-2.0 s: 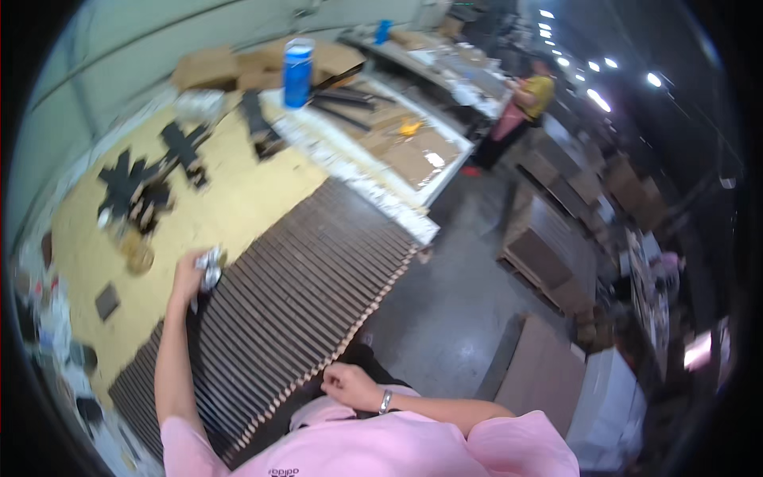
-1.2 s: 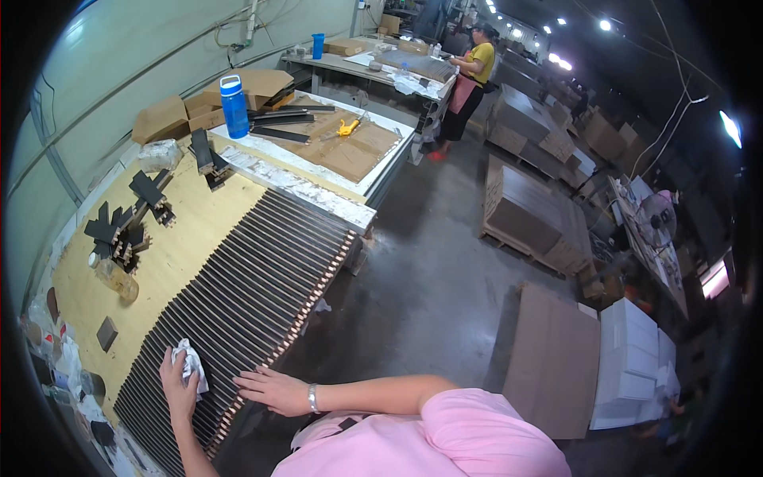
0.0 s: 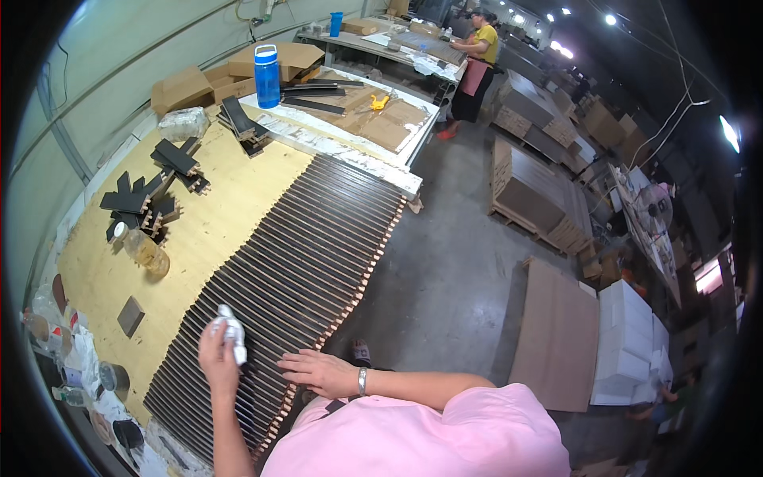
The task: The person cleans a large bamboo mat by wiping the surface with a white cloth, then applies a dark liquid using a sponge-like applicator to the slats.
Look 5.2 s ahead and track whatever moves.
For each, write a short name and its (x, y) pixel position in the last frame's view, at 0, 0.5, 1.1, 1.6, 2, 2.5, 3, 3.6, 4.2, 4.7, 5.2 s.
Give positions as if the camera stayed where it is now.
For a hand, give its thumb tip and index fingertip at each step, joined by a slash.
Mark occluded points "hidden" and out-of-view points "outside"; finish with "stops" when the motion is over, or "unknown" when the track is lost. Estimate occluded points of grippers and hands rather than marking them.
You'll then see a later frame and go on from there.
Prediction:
white cloth: (232, 334) (199, 288) (239, 298) (270, 352) (231, 349) (258, 390) (218, 371) (146, 357) (234, 377) (249, 364) (191, 333)
left hand: (228, 340)/(223, 322) (196, 294)/(197, 282) (238, 313)/(240, 300) (261, 371)/(263, 354) (227, 369)/(226, 354) (252, 409)/(261, 400) (211, 384)/(207, 370) (153, 369)/(146, 353) (232, 392)/(234, 380) (236, 374)/(239, 365) (191, 346)/(190, 335)
right hand: (309, 389)/(285, 377) (318, 383)/(288, 378) (318, 382)/(288, 376) (321, 382)/(291, 377) (312, 396)/(282, 391) (306, 412)/(277, 411) (300, 413)/(273, 413) (309, 405)/(282, 406) (311, 402)/(283, 403) (307, 402)/(281, 403) (305, 404)/(279, 407)

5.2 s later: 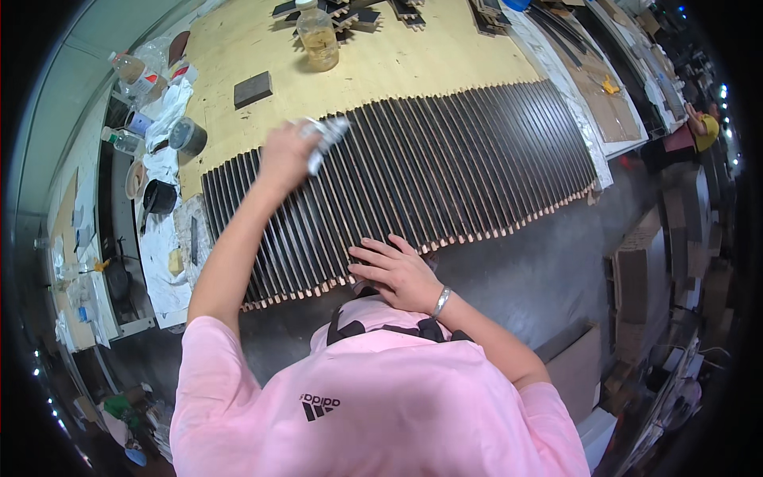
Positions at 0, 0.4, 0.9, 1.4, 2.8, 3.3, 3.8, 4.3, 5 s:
white cloth: (323, 137) (339, 148) (345, 132) (365, 148) (367, 149) (367, 148) (368, 148) (368, 149) (287, 140)
left hand: (312, 149)/(320, 139) (325, 157)/(337, 146) (338, 140)/(346, 127) (354, 154)/(361, 146) (358, 156)/(365, 145) (359, 156)/(365, 147) (358, 156)/(365, 147) (358, 156)/(365, 145) (281, 148)/(288, 135)
right hand: (378, 284)/(353, 268) (425, 268)/(418, 252) (430, 264)/(423, 249) (423, 232)/(424, 224) (428, 216)/(422, 215) (428, 219)/(419, 217) (428, 220)/(420, 217) (430, 222)/(422, 218) (397, 255)/(402, 212)

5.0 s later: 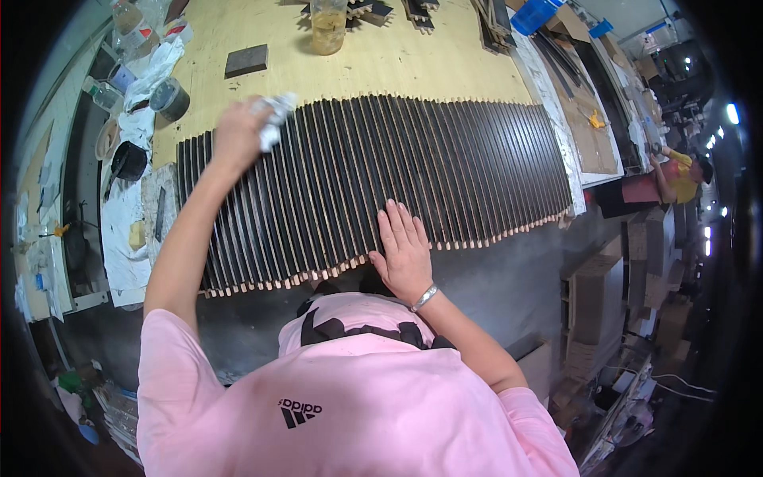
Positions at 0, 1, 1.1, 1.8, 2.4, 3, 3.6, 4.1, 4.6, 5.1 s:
white cloth: (275, 118) (304, 107) (304, 111) (301, 123) (304, 119) (311, 112) (250, 95) (293, 248) (283, 212) (230, 171)
small bunch of dark slats: hidden hidden hidden hidden hidden hidden hidden (289, 194) (248, 90) (236, 82)
left hand: (268, 126)/(278, 113) (289, 105)/(297, 91) (290, 108)/(299, 94) (295, 121)/(301, 113) (300, 105)/(307, 92) (325, 97)/(326, 94) (234, 80)/(235, 70) (278, 268)/(298, 262) (277, 222)/(288, 214) (224, 173)/(233, 150)

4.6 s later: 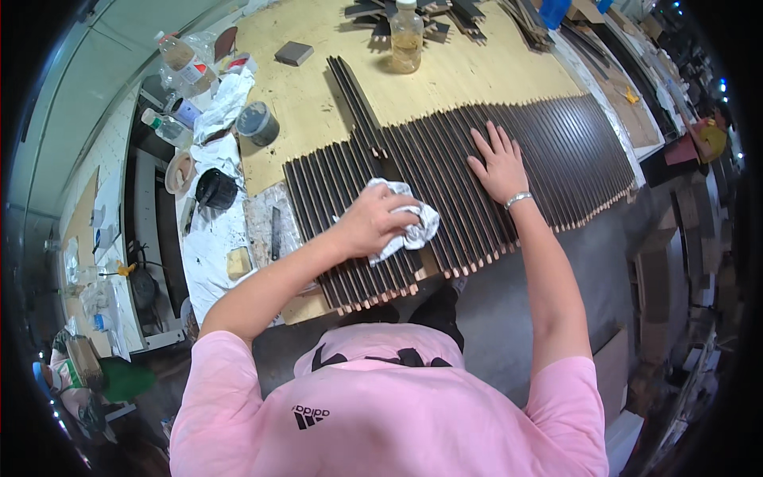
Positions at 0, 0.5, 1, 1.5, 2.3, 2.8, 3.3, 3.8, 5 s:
white cloth: (407, 222) (357, 184) (304, 305) (298, 321) (331, 315) (386, 300) (430, 297) (423, 286) (372, 285)
small bunch of dark slats: (355, 107) (349, 98) (347, 99) (335, 114) (380, 117) (378, 145) (395, 175) (400, 199) hidden
left hand: (401, 232)/(413, 222) (349, 187)/(358, 163) (293, 312)/(292, 286) (300, 317)/(292, 293) (333, 322)/(320, 302) (384, 304)/(369, 284) (427, 304)/(415, 285) (420, 294)/(407, 277) (367, 290)/(361, 269)
right hand: (470, 159)/(476, 130) (468, 160)/(472, 128) (358, 113)/(377, 104) (362, 118)/(375, 111) (353, 87)/(349, 69) (354, 99)/(352, 95) (355, 123)/(354, 118) (357, 137)/(363, 134) (343, 149)/(330, 133)

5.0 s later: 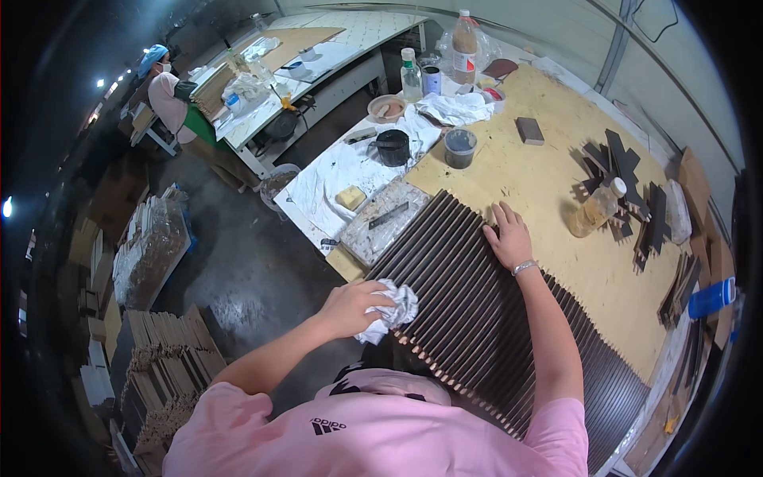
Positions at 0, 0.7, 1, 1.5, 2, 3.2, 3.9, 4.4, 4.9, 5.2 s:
white cloth: (392, 308) (437, 235) (347, 328) (412, 297) (405, 274) (437, 311) (501, 225) (492, 276) (520, 237) (487, 328)
left hand: (386, 306)/(400, 294) (411, 261)/(423, 245) (335, 331)/(350, 320) (388, 311)/(403, 303) (368, 284)/(387, 274) (448, 291)/(458, 297) (500, 221)/(506, 225) (484, 254)/(497, 261) (512, 246)/(524, 244) (484, 294)/(499, 302)
right hand: (483, 225)/(490, 206) (442, 210)/(441, 187) (444, 210)/(444, 186) (430, 221)/(432, 192) (365, 338)/(368, 309) unknown

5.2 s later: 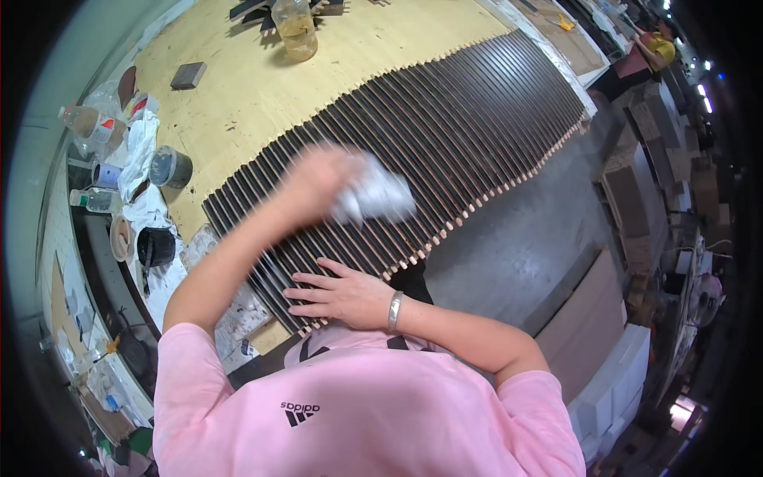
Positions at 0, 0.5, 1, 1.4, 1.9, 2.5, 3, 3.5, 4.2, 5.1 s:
white cloth: (373, 192) (305, 133) (250, 105) stops
row of dark wooden slats: (387, 161) (387, 161) (387, 161) (431, 135) (429, 132) (426, 130) (440, 125) (441, 123) (450, 119) (454, 116)
left hand: (332, 187)/(347, 172) (292, 141)/(298, 127) (361, 178)/(362, 131) (432, 167)/(411, 124) unknown
right hand: (323, 316)/(291, 309) (325, 314)/(291, 309) (436, 245)/(436, 210) (545, 117)/(559, 95) (552, 88)/(557, 73) (554, 81)/(560, 66) (540, 86)/(541, 73) (538, 84)/(537, 72) (533, 93)/(542, 69) (550, 85)/(556, 70)

